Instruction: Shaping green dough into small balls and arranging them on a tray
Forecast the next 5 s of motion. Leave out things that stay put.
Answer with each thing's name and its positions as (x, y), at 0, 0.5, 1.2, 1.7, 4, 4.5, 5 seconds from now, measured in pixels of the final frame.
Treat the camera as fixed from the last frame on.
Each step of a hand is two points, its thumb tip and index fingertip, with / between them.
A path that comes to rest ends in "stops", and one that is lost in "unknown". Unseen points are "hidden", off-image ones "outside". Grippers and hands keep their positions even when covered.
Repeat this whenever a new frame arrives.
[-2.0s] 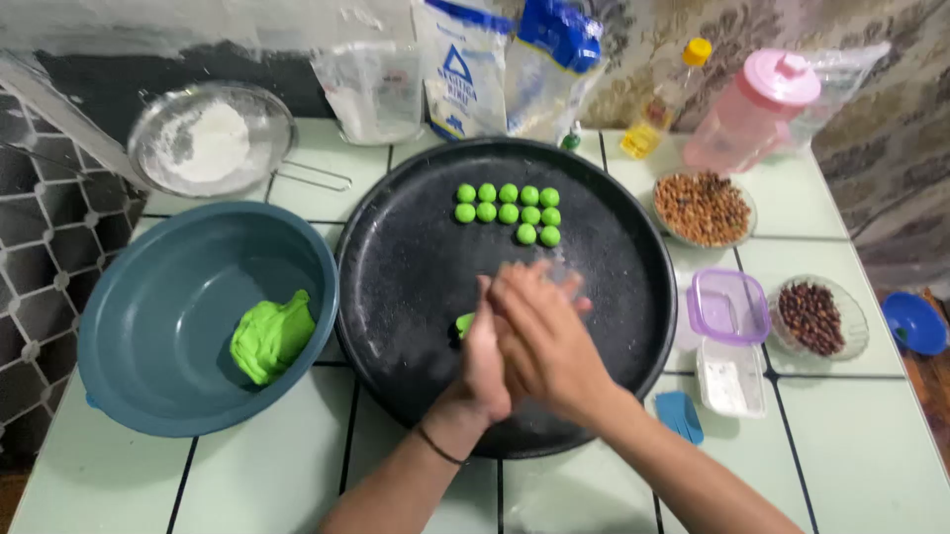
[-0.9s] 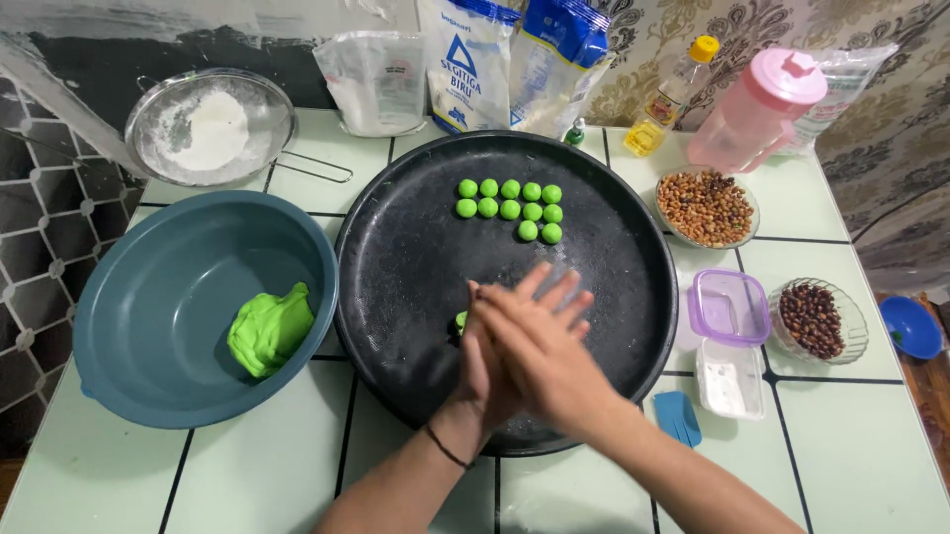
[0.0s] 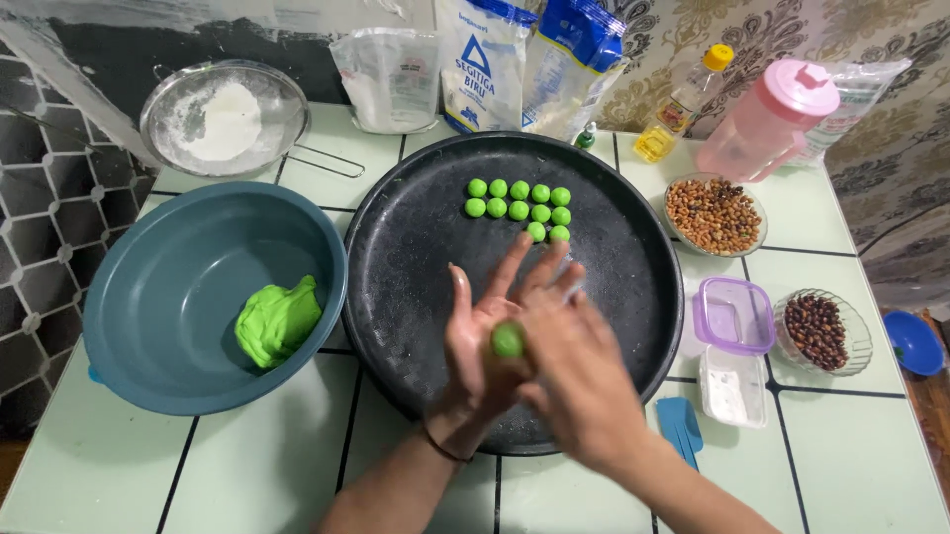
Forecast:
left hand: (453, 267)/(530, 235) (484, 284)/(561, 258) (451, 265)/(526, 237) (458, 264)/(541, 242) (461, 257)/(550, 240) (482, 266)/(536, 228) (473, 226)/(518, 210)
right hand: (521, 397)/(519, 319) (500, 379)/(479, 331) (504, 365)/(487, 325) (486, 367)/(474, 316) (475, 367)/(460, 314) (497, 275)/(490, 229) (480, 278)/(467, 237)

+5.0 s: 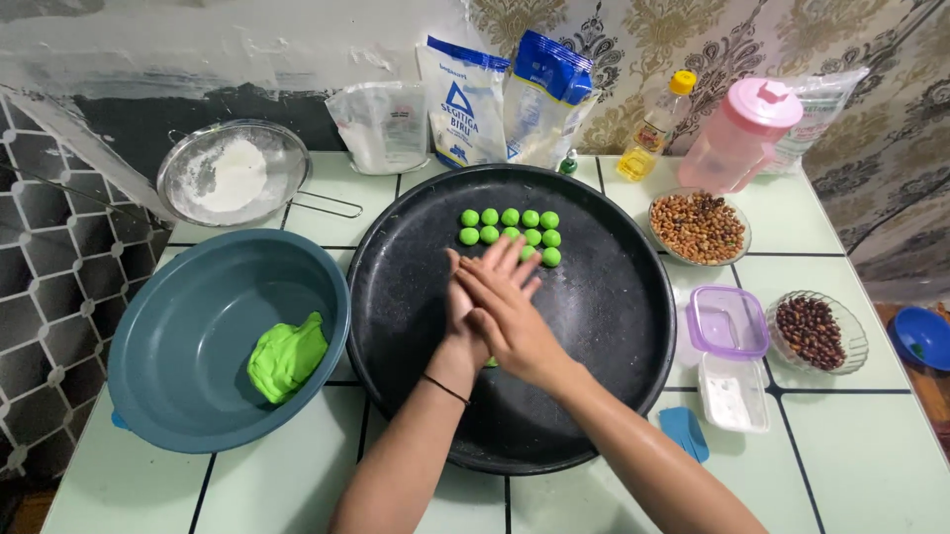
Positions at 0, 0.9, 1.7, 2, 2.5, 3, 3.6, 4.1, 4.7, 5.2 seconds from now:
left hand: (466, 256)/(508, 238) (485, 243)/(530, 230) (475, 247)/(515, 219) (482, 240)/(520, 219) (489, 255)/(540, 240) (475, 242)/(538, 223) (460, 226)/(534, 212) (515, 297)/(516, 234) (504, 266)/(532, 234) (470, 238)/(537, 218)
right hand: (472, 304)/(458, 267) (480, 296)/(468, 258) (493, 292)/(478, 251) (490, 300)/(473, 260) (482, 306)/(469, 262) (490, 290)/(482, 247) (487, 300)/(480, 251) (479, 315)/(472, 265) (479, 309)/(477, 261) (483, 307)/(477, 259)

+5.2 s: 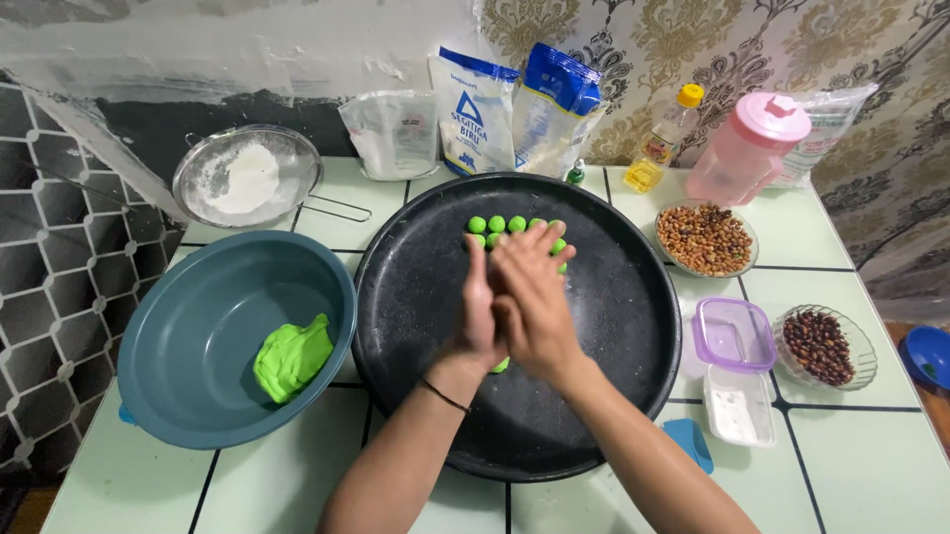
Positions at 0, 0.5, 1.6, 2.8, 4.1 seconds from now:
left hand: (475, 243)/(542, 224) (498, 286)/(509, 234) (475, 241)/(546, 224) (493, 247)/(560, 241) (500, 249)/(557, 237)

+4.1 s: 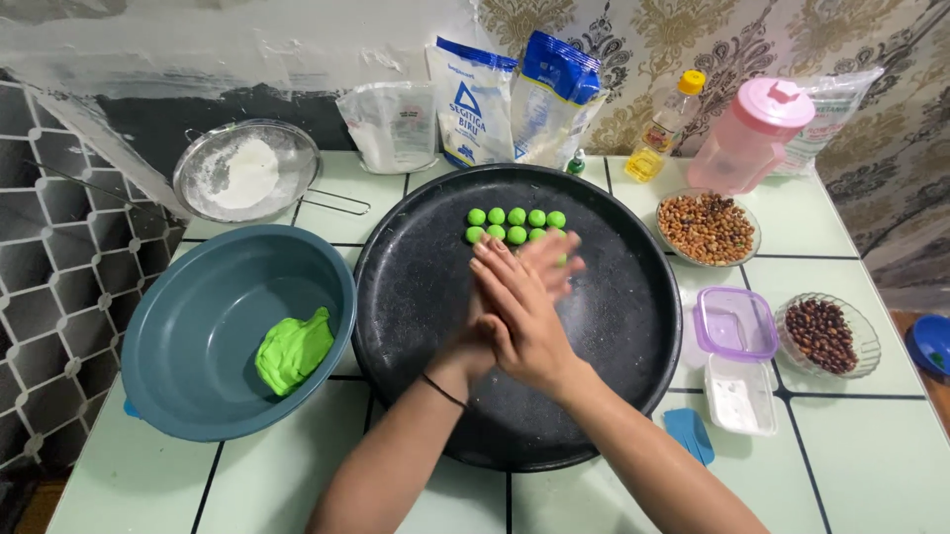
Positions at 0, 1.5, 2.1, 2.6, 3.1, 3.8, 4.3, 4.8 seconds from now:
left hand: (498, 240)/(557, 228) (513, 257)/(533, 226) (506, 257)/(545, 232) (438, 246)/(513, 221) (458, 250)/(499, 224) (433, 260)/(510, 221) (433, 259)/(508, 217) (453, 252)/(537, 228)
right hand: (488, 296)/(487, 246) (474, 307)/(467, 256) (466, 313)/(460, 260) (469, 313)/(459, 261) (453, 333)/(438, 277) (553, 290)/(536, 238) (522, 364)/(516, 295) (515, 365)/(498, 299)

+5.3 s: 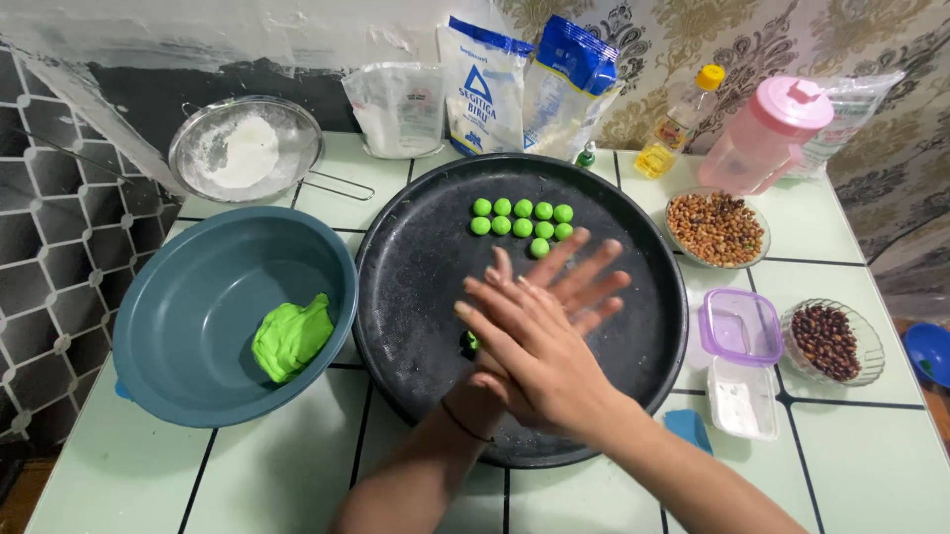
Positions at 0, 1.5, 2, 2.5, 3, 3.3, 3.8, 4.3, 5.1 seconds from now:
small green dough ball: hidden hidden (499, 324) (501, 348) (503, 348) (501, 361) (529, 234) (518, 248) (519, 244)
left hand: (503, 256)/(579, 230) (497, 297)/(487, 236) (450, 248)/(525, 221) (452, 273)/(516, 252) (452, 274)/(515, 251) (438, 294)/(497, 278) (475, 397)/(492, 384) stops
right hand: (481, 373)/(468, 298) (472, 331)/(463, 265) (512, 337)/(502, 283) (496, 371)/(493, 322) (500, 371)/(489, 332) (494, 379)/(485, 345) (528, 244)/(525, 228) (511, 253)/(514, 243) (539, 248)/(520, 233)

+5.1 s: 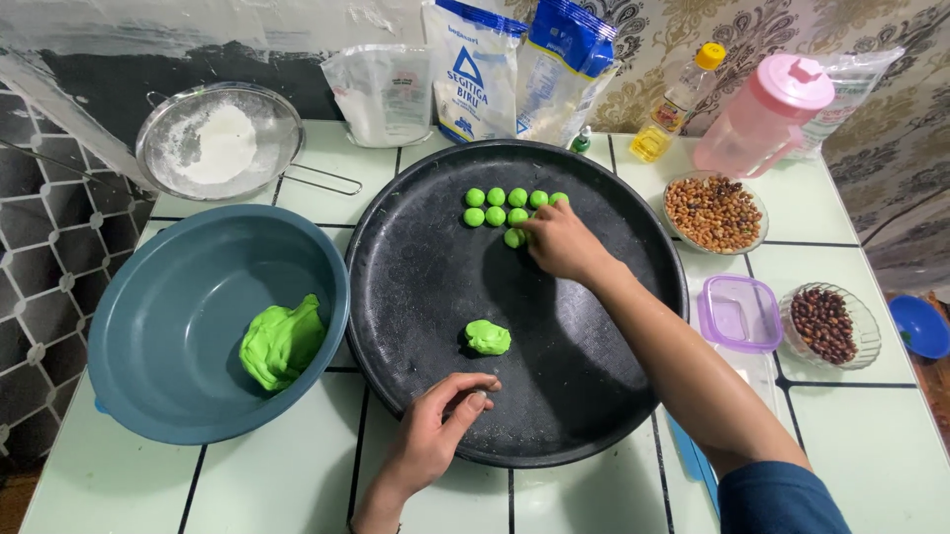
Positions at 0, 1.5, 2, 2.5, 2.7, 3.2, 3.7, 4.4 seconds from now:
small lump of green dough: (487, 337) (535, 340) (563, 345) (532, 301) (532, 301) (525, 309) (519, 309) (512, 304)
blue spatula: (690, 455) (690, 455) (690, 455) (690, 455) (713, 437) (674, 352) (550, 303) (510, 292)
left hand: (481, 396)/(495, 384) (542, 348)/(537, 327) (551, 362)/(547, 346) (493, 332)/(517, 308) (514, 314)/(517, 292) (516, 328)/(498, 310) (510, 326)/(499, 310) (506, 320)/(499, 311)
right hand: (534, 240)/(513, 226) (537, 363)/(533, 320) (572, 352)/(562, 332) (710, 477)/(715, 454) (715, 512)/(716, 467) (638, 384)/(626, 375) (546, 328)/(561, 320) (526, 325)/(531, 318)

